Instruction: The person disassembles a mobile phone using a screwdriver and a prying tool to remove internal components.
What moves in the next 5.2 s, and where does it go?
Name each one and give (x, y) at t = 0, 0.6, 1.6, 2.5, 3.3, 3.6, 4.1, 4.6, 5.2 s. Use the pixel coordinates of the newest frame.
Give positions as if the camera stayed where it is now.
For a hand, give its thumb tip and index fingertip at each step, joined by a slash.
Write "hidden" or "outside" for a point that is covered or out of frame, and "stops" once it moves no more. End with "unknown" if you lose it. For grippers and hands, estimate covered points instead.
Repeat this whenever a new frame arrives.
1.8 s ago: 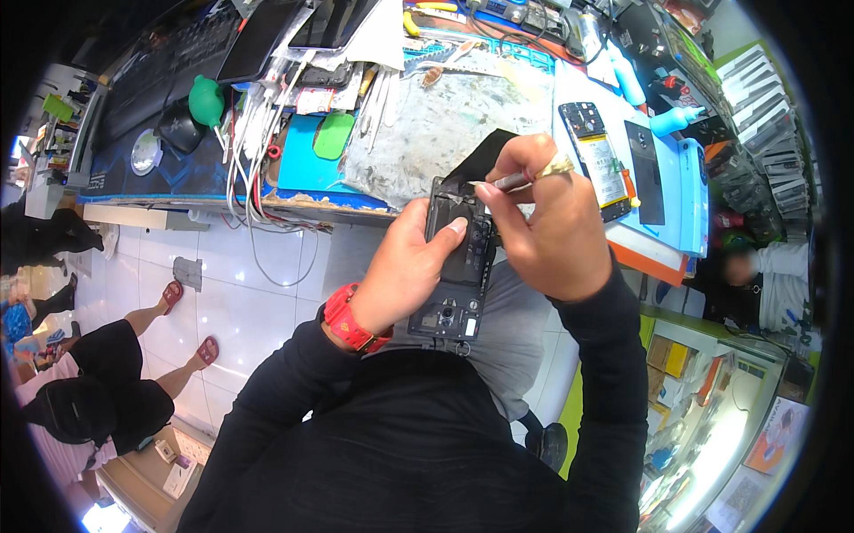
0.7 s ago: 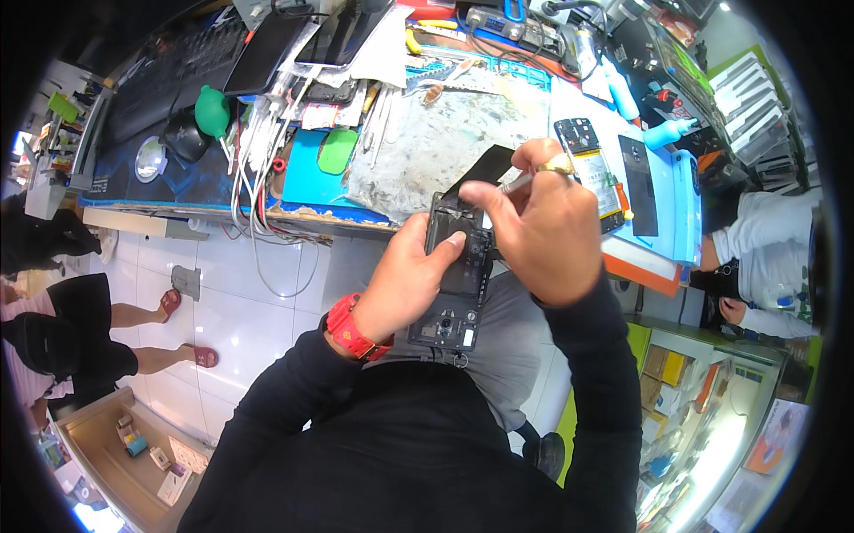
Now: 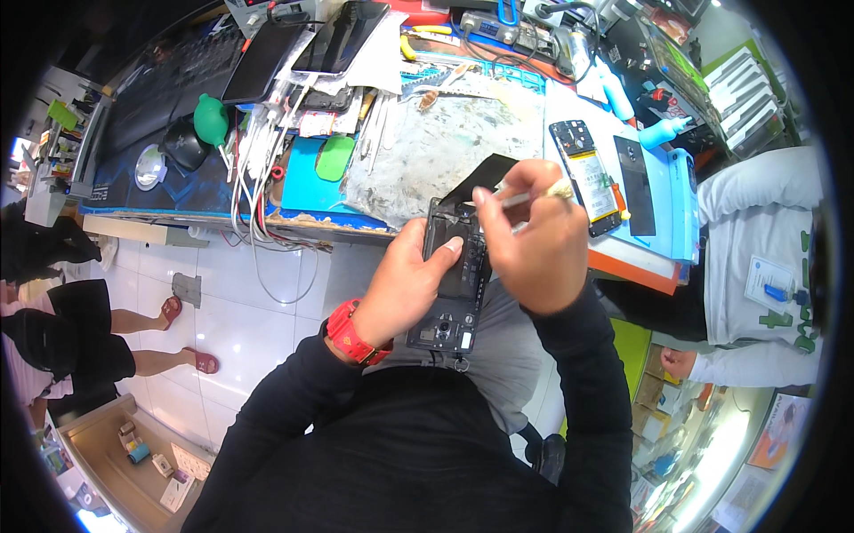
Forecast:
opened black phone with copper foil flap: (451, 277) (452, 277) (419, 267) (452, 322) (462, 263) (460, 262) (464, 259) (463, 256) (459, 250)
slim silver screwdriver with pink cap: (515, 200) (519, 203) (537, 185) (662, 215) stops
left hand: (457, 240)/(458, 229) (461, 239)/(459, 230) (419, 229)/(424, 216) (463, 289)/(469, 272) (464, 223)/(448, 219) (465, 219)/(449, 215) (463, 218)/(450, 210) (469, 213)/(456, 209) (466, 212)/(467, 206)
right hand: (486, 199)/(509, 175) (502, 211)/(522, 179) (547, 195)/(522, 163) (560, 273)/(572, 268) (483, 214)/(487, 211) (480, 209)/(481, 201) (480, 203)/(487, 198) (481, 195)/(486, 185) (498, 189)/(505, 173)

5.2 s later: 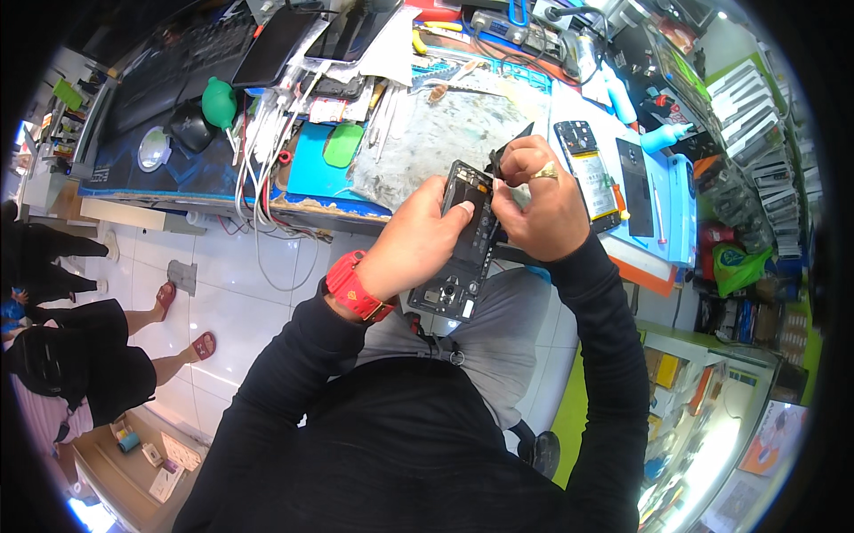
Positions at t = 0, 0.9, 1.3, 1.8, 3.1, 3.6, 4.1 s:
opened black phone with copper foil flap: (460, 243) (453, 294) (440, 341) (436, 352) (442, 360) (441, 362) (434, 369)
left hand: (468, 206)/(469, 201) (430, 243)/(461, 240) (434, 314)/(449, 294) (433, 332)/(449, 310) (444, 340)/(458, 317) (444, 338)/(457, 320) (438, 329)/(460, 324)
right hand: (502, 184)/(509, 169) (472, 311)/(477, 310) (455, 373)/(469, 373) (543, 347)/(546, 338) unknown

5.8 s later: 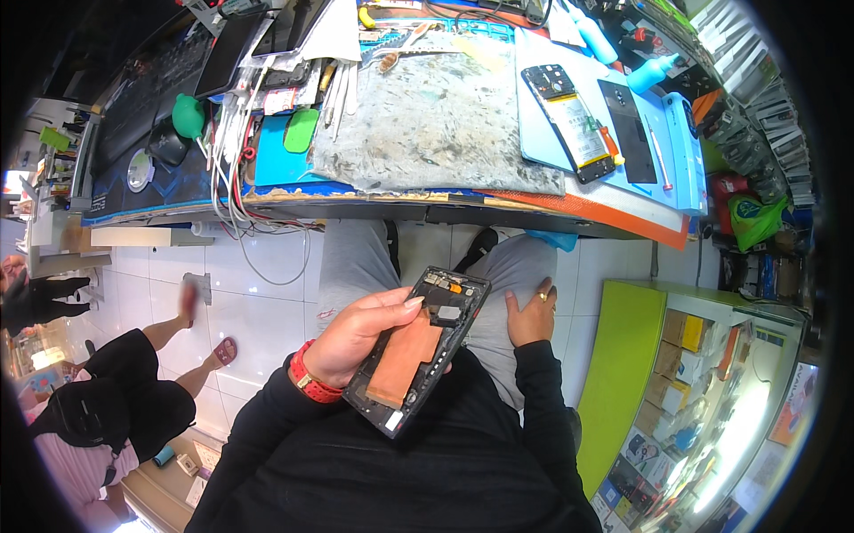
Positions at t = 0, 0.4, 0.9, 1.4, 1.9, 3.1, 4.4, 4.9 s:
opened black phone with copper foil flap: (418, 349) (418, 348) (435, 342) (442, 338) (447, 323) (452, 321) (443, 333) (453, 338)
left hand: (413, 300)/(443, 303) (412, 302)/(447, 303) (431, 320)/(449, 297) (436, 324)/(451, 301) (439, 326)/(449, 297) (452, 338)/(452, 306) (435, 302)/(454, 302) (446, 323)/(455, 318)
right hand: (512, 296)/(552, 279) (510, 296)/(552, 279) (511, 296)/(552, 280) (510, 295)/(552, 279) (508, 307)/(519, 297) (463, 307)/(473, 285) (467, 297)/(457, 279) (461, 316)/(457, 296)

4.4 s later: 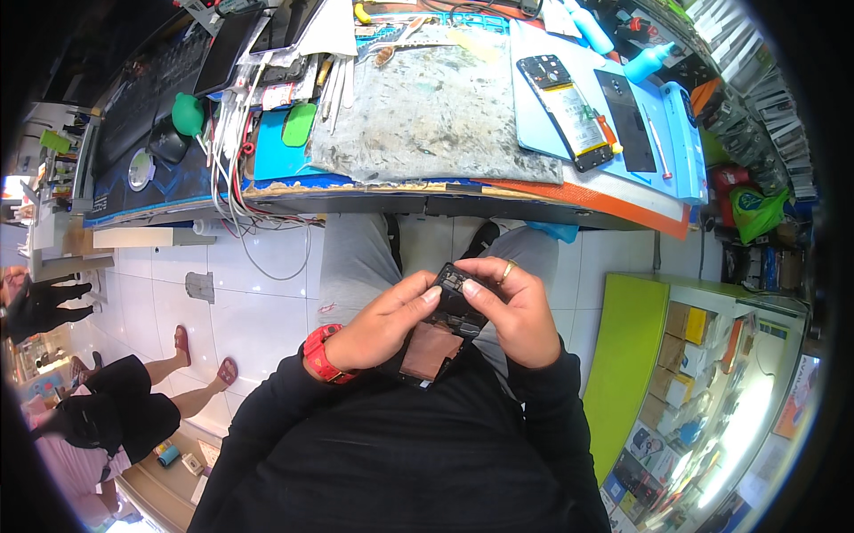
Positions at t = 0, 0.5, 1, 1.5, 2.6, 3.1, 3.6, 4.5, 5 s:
opened black phone with copper foil flap: (443, 324) (453, 328) (458, 330) (460, 331) (462, 336) (461, 340) (461, 335) (463, 337) (475, 331)
left hand: (435, 293)/(454, 293) (446, 313)/(455, 308) (450, 321)/(458, 308) (452, 324)/(459, 313) (452, 331)/(458, 316) (456, 333)/(455, 321) (456, 323)/(462, 314) (455, 325)/(463, 317) (470, 330)/(461, 316)
right hand: (467, 287)/(456, 270) (460, 306)/(457, 286) (459, 314)/(460, 296) (463, 313)/(462, 300) (462, 315)/(465, 304) (460, 313)/(464, 309) (470, 315)/(470, 300) (472, 319)/(475, 302) (483, 318)/(484, 300)

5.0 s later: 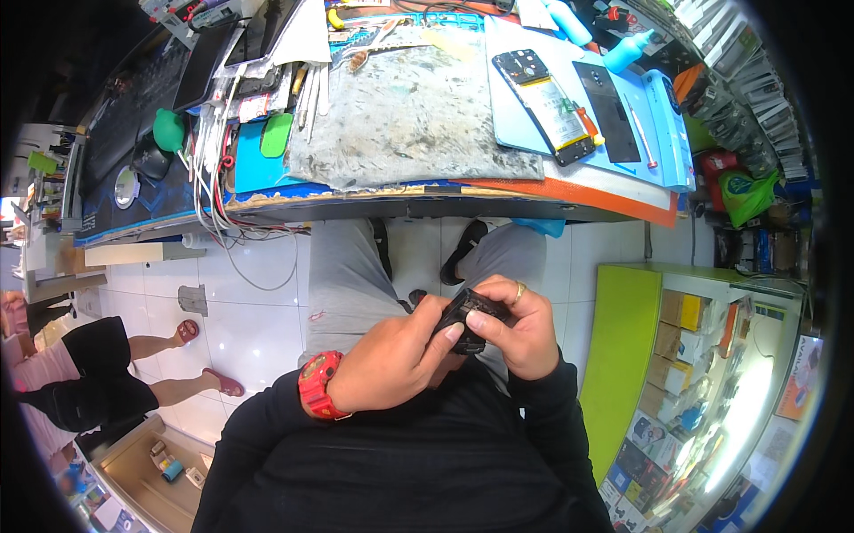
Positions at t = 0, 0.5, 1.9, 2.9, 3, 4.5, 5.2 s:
right hand: (469, 318)/(469, 301) (468, 315)/(473, 306) (471, 317)/(476, 309) (474, 322)/(481, 313) (474, 320)/(484, 306) (467, 330)/(474, 317) (476, 339)/(462, 316)

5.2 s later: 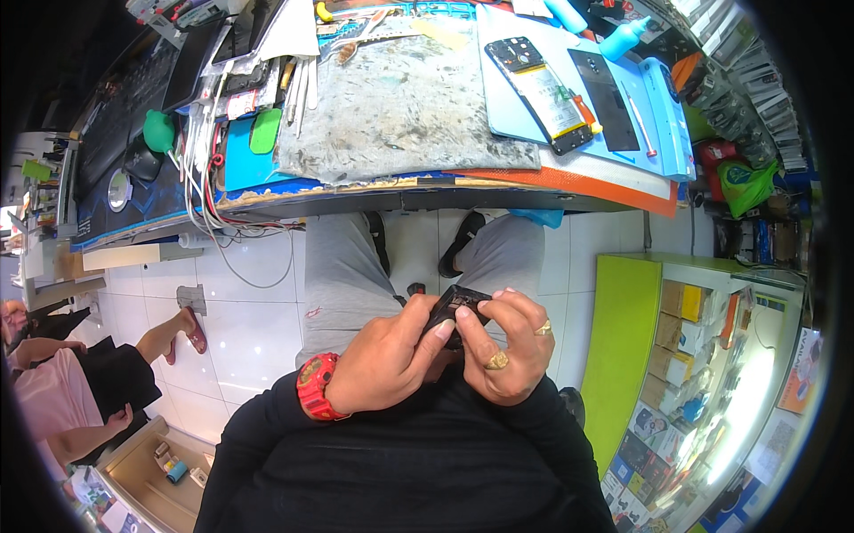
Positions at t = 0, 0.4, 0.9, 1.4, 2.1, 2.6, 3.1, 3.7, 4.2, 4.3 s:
opened black phone with copper foil flap: (454, 324) (455, 325) (455, 324) (455, 322) (454, 323) (430, 342) (396, 296) (369, 280) (340, 277) (340, 277)
left hand: (447, 329)/(442, 311) (448, 330)/(441, 311) (449, 330)/(441, 311) (451, 326)/(443, 308) (449, 325)/(442, 310) (452, 304)/(454, 293) (280, 279)/(401, 233) (381, 344)/(390, 234) (321, 334)/(369, 226) (315, 326)/(371, 226)
right hand: (474, 334)/(459, 311) (478, 337)/(463, 314) (479, 337)/(465, 312) (479, 334)/(464, 309) (477, 330)/(462, 305) (461, 295)/(454, 284) (465, 272)/(452, 272) (454, 292)/(426, 251) (444, 342)/(474, 261) (423, 343)/(435, 312)

